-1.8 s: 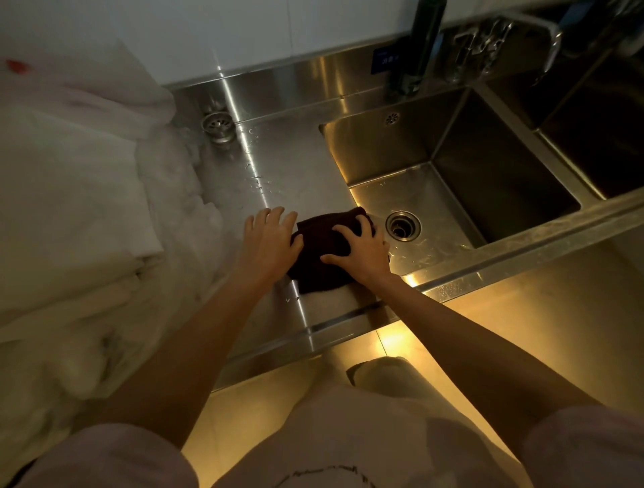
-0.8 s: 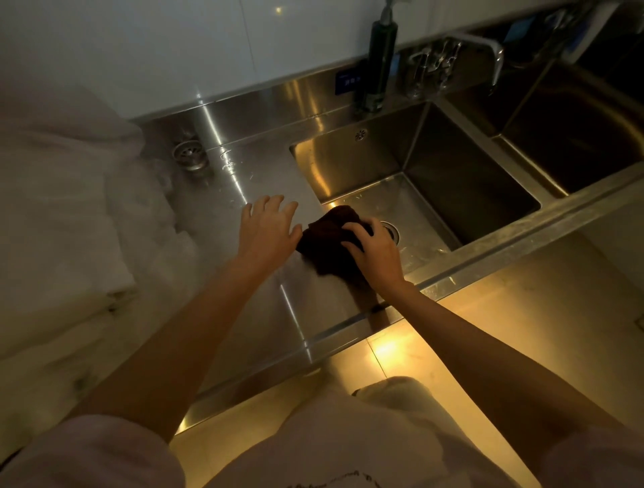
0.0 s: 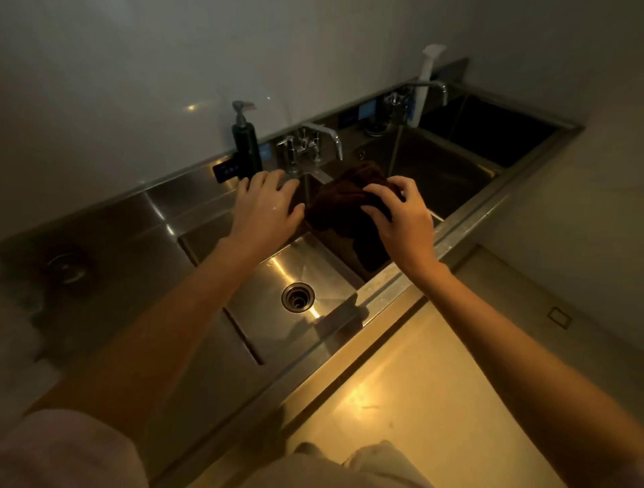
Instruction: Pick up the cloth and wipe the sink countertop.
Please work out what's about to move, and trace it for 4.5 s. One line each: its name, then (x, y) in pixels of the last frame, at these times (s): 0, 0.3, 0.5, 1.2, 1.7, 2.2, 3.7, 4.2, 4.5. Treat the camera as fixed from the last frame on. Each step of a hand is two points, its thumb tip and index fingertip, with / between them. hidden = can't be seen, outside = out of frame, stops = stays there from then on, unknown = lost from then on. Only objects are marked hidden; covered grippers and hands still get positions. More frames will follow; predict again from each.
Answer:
dark brown cloth: (352, 209) (457, 204) (520, 219) (584, 240) (556, 163) (531, 129) (400, 174) (382, 197) (370, 215)
left hand: (302, 203)/(294, 178) (408, 192)/(402, 165) (472, 203)/(465, 178) (523, 214)/(518, 195) (508, 161)/(502, 147) (491, 127)/(482, 117) (383, 186)/(370, 180) (376, 200)/(364, 194) (379, 200)/(365, 195)
right hand: (370, 205)/(371, 186) (474, 202)/(477, 184) (537, 219)/(540, 203) (600, 237)/(602, 225) (569, 162)/(570, 152) (540, 126)/(538, 117) (405, 170)/(398, 165) (386, 194)/(375, 186) (373, 212)/(362, 206)

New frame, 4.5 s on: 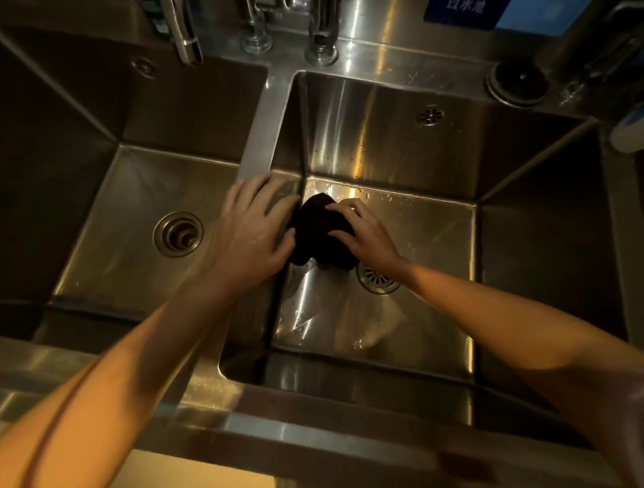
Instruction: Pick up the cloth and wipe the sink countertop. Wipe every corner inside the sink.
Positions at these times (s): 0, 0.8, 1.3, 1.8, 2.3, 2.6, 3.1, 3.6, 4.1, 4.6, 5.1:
dark brown cloth: (324, 231) (339, 230) (324, 242) (340, 223) (331, 208) (333, 246) (330, 222) (333, 209) (330, 211) (331, 247) (328, 219)
left hand: (293, 228)/(293, 194) (299, 228)/(300, 207) (297, 227)/(299, 212) (297, 236)/(303, 223) (298, 237)/(302, 227) (298, 235)/(301, 227) (296, 235)/(301, 225) (293, 233)/(296, 220) stops
right hand: (334, 230)/(330, 206) (327, 229)/(347, 199) (307, 259)/(313, 223) (336, 232)/(333, 212) (324, 215)/(321, 196) (337, 257)/(326, 240) (323, 232)/(318, 212) (323, 214)/(319, 191) (327, 219)/(324, 197) (333, 258)/(323, 237) (321, 230)/(319, 206)

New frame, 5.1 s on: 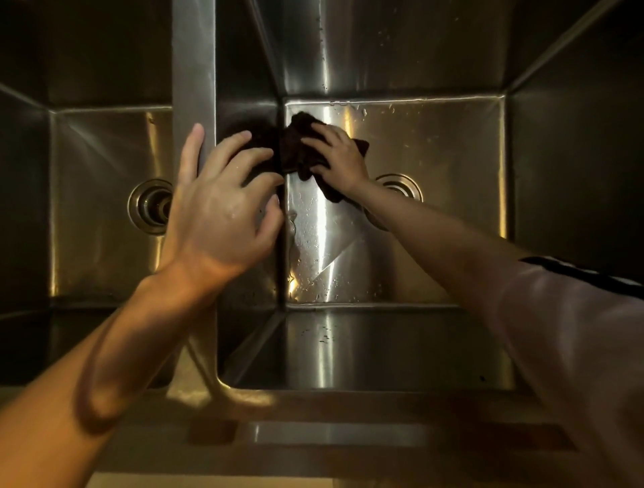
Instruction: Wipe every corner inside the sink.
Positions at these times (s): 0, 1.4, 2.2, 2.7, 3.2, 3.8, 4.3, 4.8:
dark brown cloth: (320, 154) (371, 142) (374, 155) (392, 137) (379, 133) (389, 135) (400, 159) (432, 152)
left hand: (272, 194)/(273, 179) (273, 192)/(271, 180) (273, 189)/(269, 183) (273, 191)/(270, 188) (273, 195)/(269, 192) (276, 195)/(273, 195) (281, 196)/(274, 192) (279, 197)/(274, 184)
right hand: (315, 170)/(307, 140) (367, 157)/(368, 127) (368, 169)/(374, 141) (389, 149)/(392, 120) (376, 138)/(375, 110) (388, 146)/(386, 118) (397, 172)/(398, 143) (422, 160)/(436, 135)

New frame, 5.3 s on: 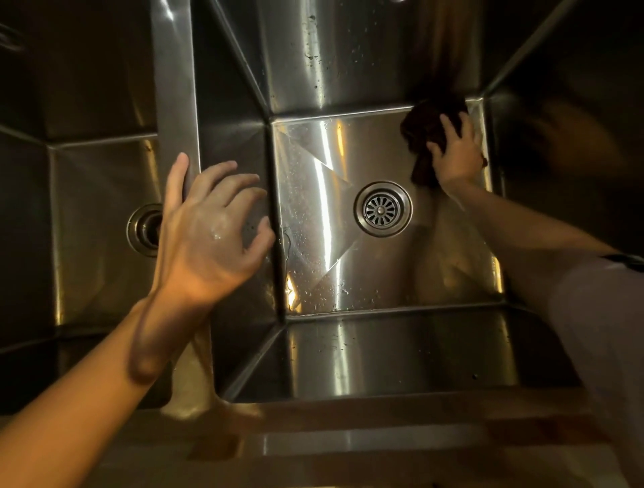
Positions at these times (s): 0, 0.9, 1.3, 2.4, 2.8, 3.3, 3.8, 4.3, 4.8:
dark brown cloth: (439, 139) (423, 166) (459, 145) (307, 184) (338, 191) (327, 242) (310, 222) (327, 246) (337, 253)
right hand: (434, 146)/(445, 120) (415, 172)/(431, 147) (454, 151)/(475, 128) (301, 197)/(291, 169) (340, 202)/(329, 177) (335, 251)/(315, 233) (303, 240)/(295, 214) (321, 243)/(314, 236) (337, 256)/(325, 247)

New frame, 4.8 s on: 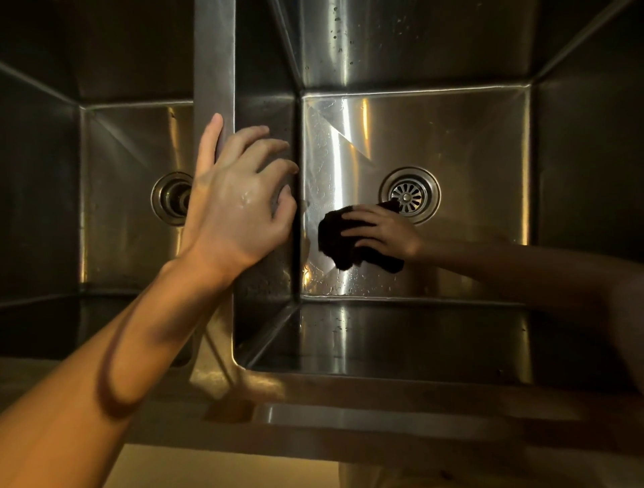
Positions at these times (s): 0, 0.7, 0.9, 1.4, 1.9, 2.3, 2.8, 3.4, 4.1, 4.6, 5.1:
dark brown cloth: (358, 237) (363, 240) (361, 208) (355, 265) (334, 252) (367, 243) (354, 274) (422, 267) (442, 253) (445, 263) (443, 267)
left hand: (286, 185)/(288, 171) (285, 186)/(292, 171) (287, 185)/(292, 171) (287, 188)/(292, 176) (286, 187)/(290, 177) (286, 185)/(290, 174) (284, 187)/(289, 177) (287, 184)/(291, 179) (286, 187)/(291, 182) (286, 190)/(291, 187) (292, 174)/(304, 164)
right hand: (358, 241)/(346, 230) (361, 245)/(353, 235) (362, 210)/(356, 198) (356, 274)/(344, 265) (324, 264)/(314, 251) (366, 246)/(355, 235) (353, 292)/(339, 278) (423, 280)/(410, 261) (442, 264)/(440, 237) (435, 222)/(464, 201) (447, 173)/(477, 193)

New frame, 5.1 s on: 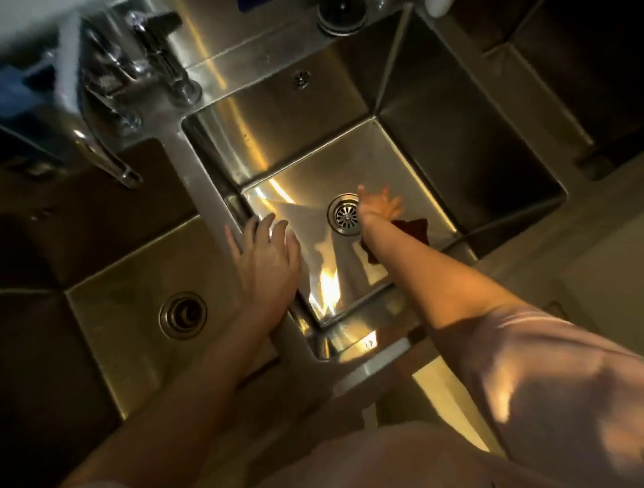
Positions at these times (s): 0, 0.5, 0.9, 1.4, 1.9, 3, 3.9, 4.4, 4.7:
dark brown cloth: (396, 241) (396, 241) (396, 241) (416, 230) (422, 218) (392, 208) (393, 184) (342, 161) (347, 159)
left hand: (288, 232)/(287, 226) (305, 239)/(308, 227) (308, 238)/(310, 228) (306, 239)/(309, 231) (303, 239)/(308, 230) (300, 241)/(309, 229) (299, 239)/(306, 226) stops
right hand: (363, 188)/(386, 189) (386, 200)/(408, 205) (385, 224)/(412, 230) (409, 222)/(428, 219) (411, 211)/(427, 203) (374, 198)/(387, 192) (365, 182)/(386, 169) (314, 174)/(327, 150) (326, 164)/(340, 146)

